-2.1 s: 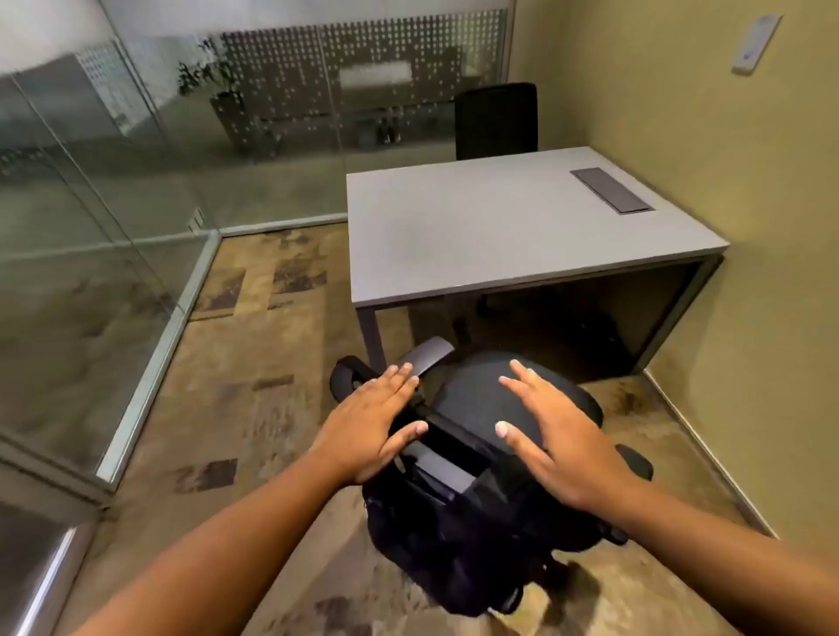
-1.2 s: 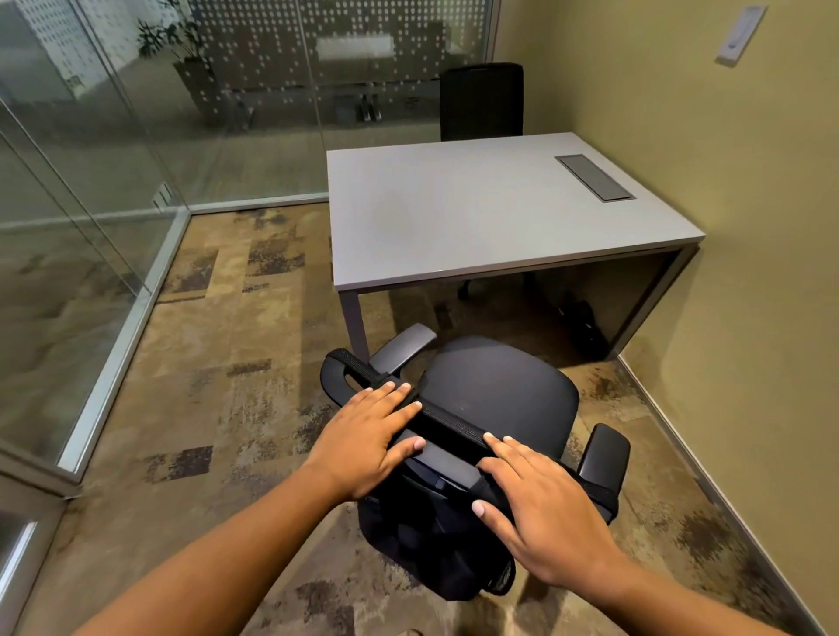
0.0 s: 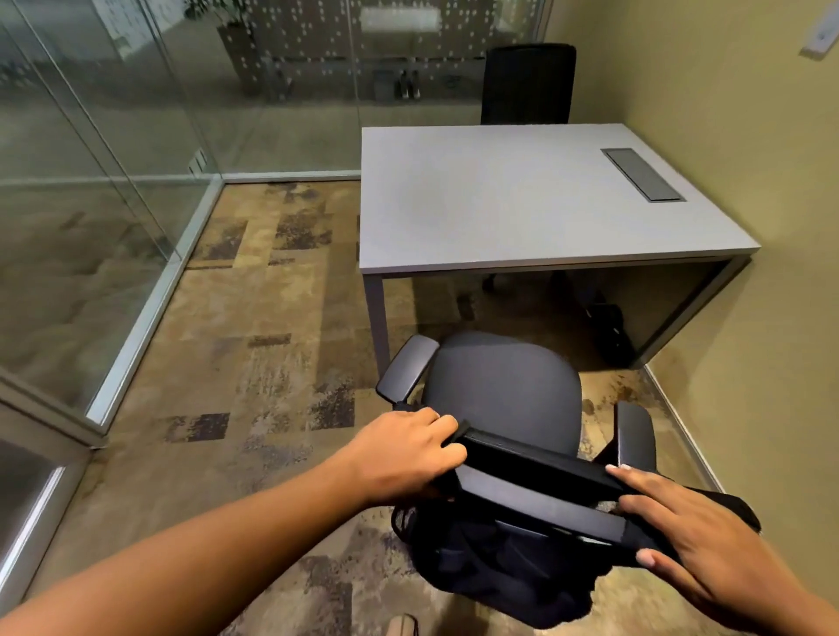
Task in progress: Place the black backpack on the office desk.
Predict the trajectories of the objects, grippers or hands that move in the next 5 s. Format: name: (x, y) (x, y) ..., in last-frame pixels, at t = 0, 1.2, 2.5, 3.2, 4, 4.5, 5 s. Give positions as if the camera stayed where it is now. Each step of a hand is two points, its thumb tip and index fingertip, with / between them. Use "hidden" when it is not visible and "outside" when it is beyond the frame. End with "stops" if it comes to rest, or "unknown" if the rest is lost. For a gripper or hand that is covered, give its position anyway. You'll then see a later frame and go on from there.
black backpack: (501, 564) (493, 601) outside outside outside outside outside
black office chair with armrests: (511, 439) (487, 426) (489, 418) stops
left hand: (445, 487)/(437, 454) (412, 564)/(422, 556) (726, 434)/(742, 440) (820, 489)/outside unknown
right hand: (627, 546)/(612, 508) (505, 521)/(516, 512) (814, 579)/(774, 553) outside outside outside outside

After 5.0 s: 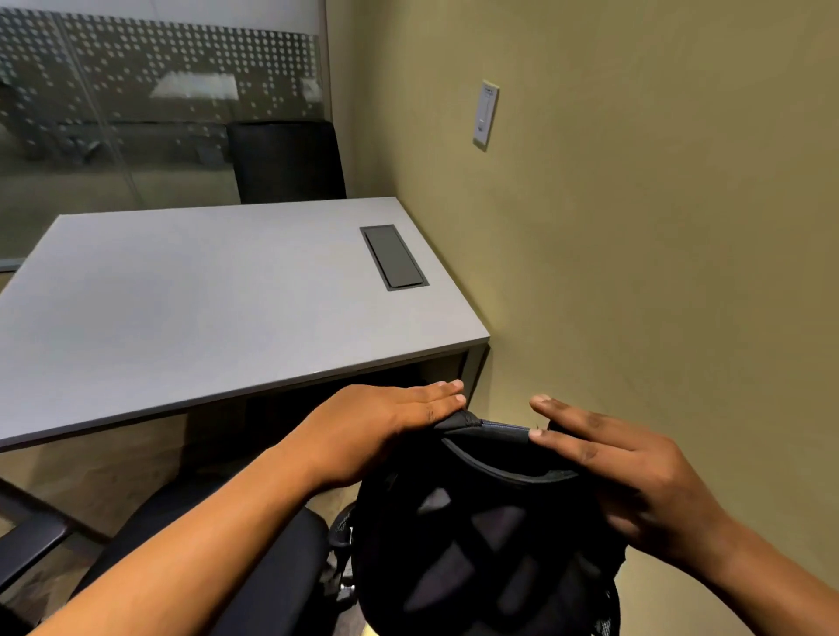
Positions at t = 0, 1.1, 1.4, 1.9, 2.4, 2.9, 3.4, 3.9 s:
black backpack: (485, 538) (467, 259) (450, 234) (443, 226) (457, 214) (460, 234) stops
left hand: (415, 428)/(466, 388) (417, 187)/(428, 146) (410, 161)/(425, 128) (436, 152)/(451, 131) (423, 213)/(409, 201) (435, 284)/(412, 276) (431, 279)/(411, 271) (430, 272)/(409, 264)
right hand: (571, 451)/(533, 421) (507, 180)/(483, 156) (491, 165)/(470, 137) (484, 161)/(470, 143) (443, 211)/(439, 204) (458, 272)/(455, 259) (450, 264)/(447, 255) (448, 261)/(444, 253)

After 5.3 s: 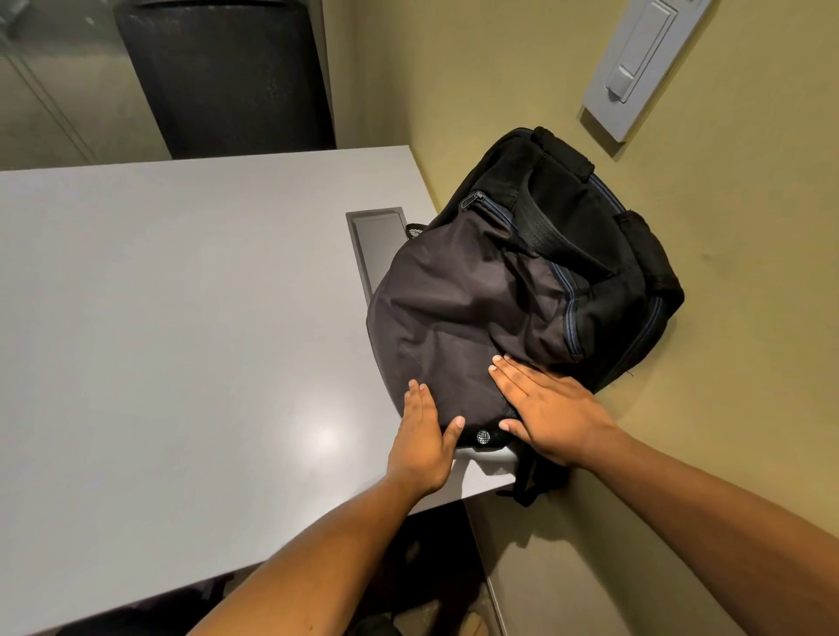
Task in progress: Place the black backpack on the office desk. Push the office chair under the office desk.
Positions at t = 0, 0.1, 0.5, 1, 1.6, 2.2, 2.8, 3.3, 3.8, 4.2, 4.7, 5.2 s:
black backpack: (516, 288) (516, 288) (519, 293) (510, 290) (470, 311) stops
left hand: (458, 415)/(421, 381) (457, 415)/(420, 382) (439, 426)/(407, 390) (427, 464)/(392, 421) (454, 558)/(414, 495) outside outside unknown
right hand: (497, 416)/(492, 358) (496, 419)/(492, 358) (496, 424)/(493, 363) (506, 445)/(507, 383) (518, 543)/(523, 467) outside outside unknown

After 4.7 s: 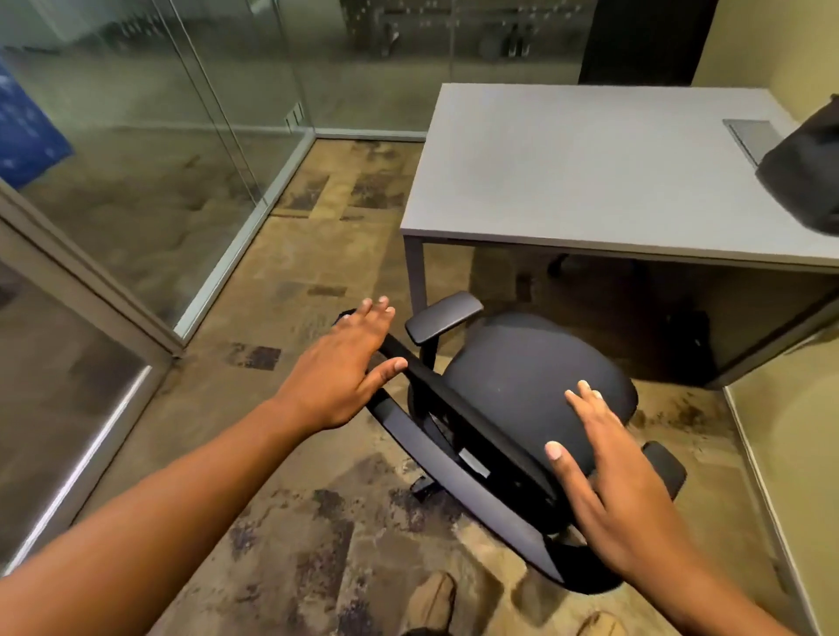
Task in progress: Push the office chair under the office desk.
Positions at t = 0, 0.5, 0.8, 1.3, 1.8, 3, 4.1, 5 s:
black office chair with armrests: (505, 426) (504, 413) (506, 418) (515, 415) (527, 418) (536, 413) (548, 374) (548, 351)
left hand: (401, 359)/(392, 303) (378, 357)/(385, 320) (374, 350)/(382, 319) (390, 354)/(397, 329) (434, 368)/(433, 340) (519, 420)/(497, 393) (562, 333)/(535, 319) (553, 282)/(534, 275)
right hand: (552, 447)/(565, 387) (468, 483)/(503, 426) (473, 473)/(501, 435) (525, 462)/(534, 424) (628, 461)/(639, 443) (745, 459)/(722, 433) (752, 351)/(728, 336) (739, 306)/(720, 283)

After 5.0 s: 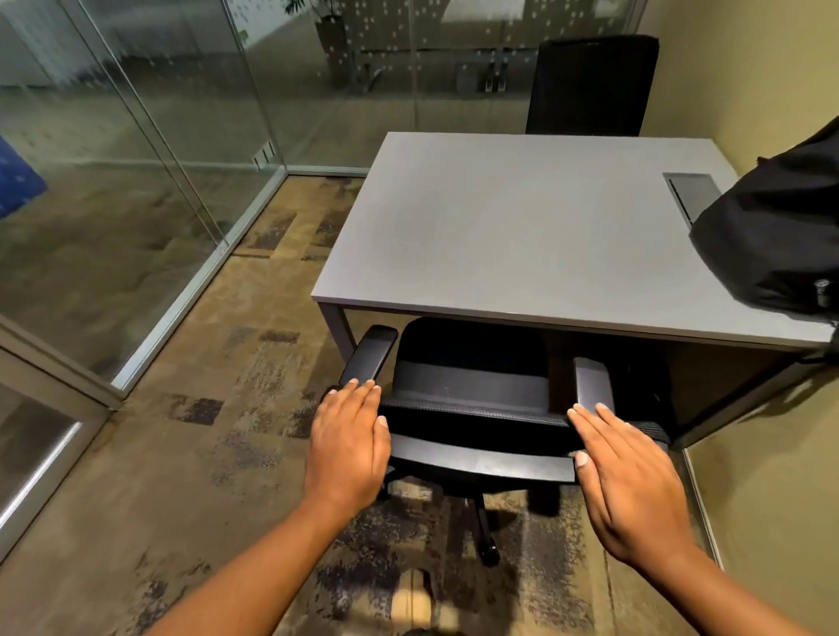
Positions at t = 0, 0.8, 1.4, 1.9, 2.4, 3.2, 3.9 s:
black office chair with armrests: (475, 422) (470, 354) (493, 321) (487, 312) (493, 297) (497, 287) (496, 286)
left hand: (380, 413)/(377, 392) (415, 352)/(410, 335) (424, 307)/(415, 297) (431, 303)/(421, 287) (437, 284)/(425, 274) (439, 269)/(427, 263) (438, 268)/(427, 260)
right hand: (581, 453)/(573, 413) (578, 357)/(575, 342) (569, 327)/(571, 310) (566, 316)/(570, 302) (565, 295)/(571, 285) (563, 284)/(567, 274) (564, 284)/(567, 273)

